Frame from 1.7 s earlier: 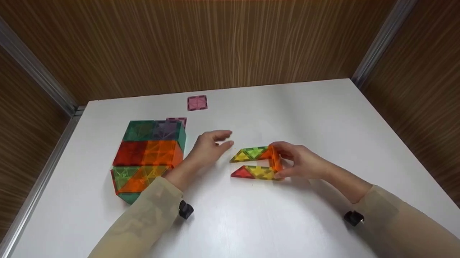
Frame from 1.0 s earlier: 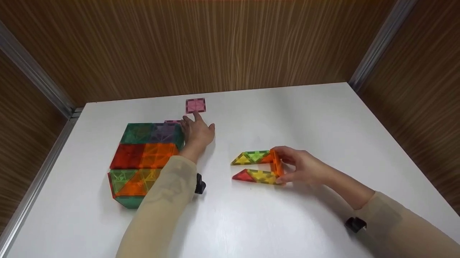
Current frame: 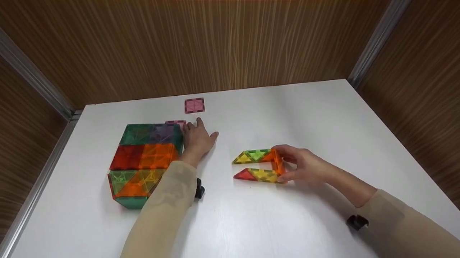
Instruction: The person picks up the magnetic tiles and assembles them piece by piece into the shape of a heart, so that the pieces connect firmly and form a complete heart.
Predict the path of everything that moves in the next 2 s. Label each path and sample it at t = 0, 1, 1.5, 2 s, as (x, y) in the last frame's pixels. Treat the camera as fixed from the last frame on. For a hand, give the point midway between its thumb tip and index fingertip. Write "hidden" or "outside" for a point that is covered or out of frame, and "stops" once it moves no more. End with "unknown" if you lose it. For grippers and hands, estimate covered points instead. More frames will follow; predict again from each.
pink square magnetic tile: (175, 124) (203, 143) (210, 162) (218, 171)
left hand: (211, 124) (225, 153) (223, 162) (227, 164)

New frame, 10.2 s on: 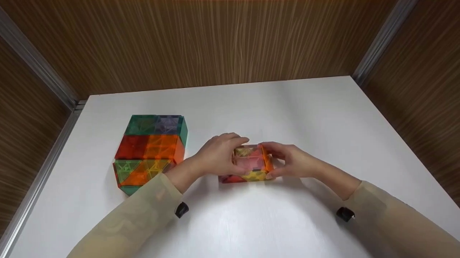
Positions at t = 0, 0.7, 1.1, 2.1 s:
pink square magnetic tile: (224, 176) (226, 164) (226, 165) hidden
left hand: (253, 154) (236, 159) (239, 161) unknown

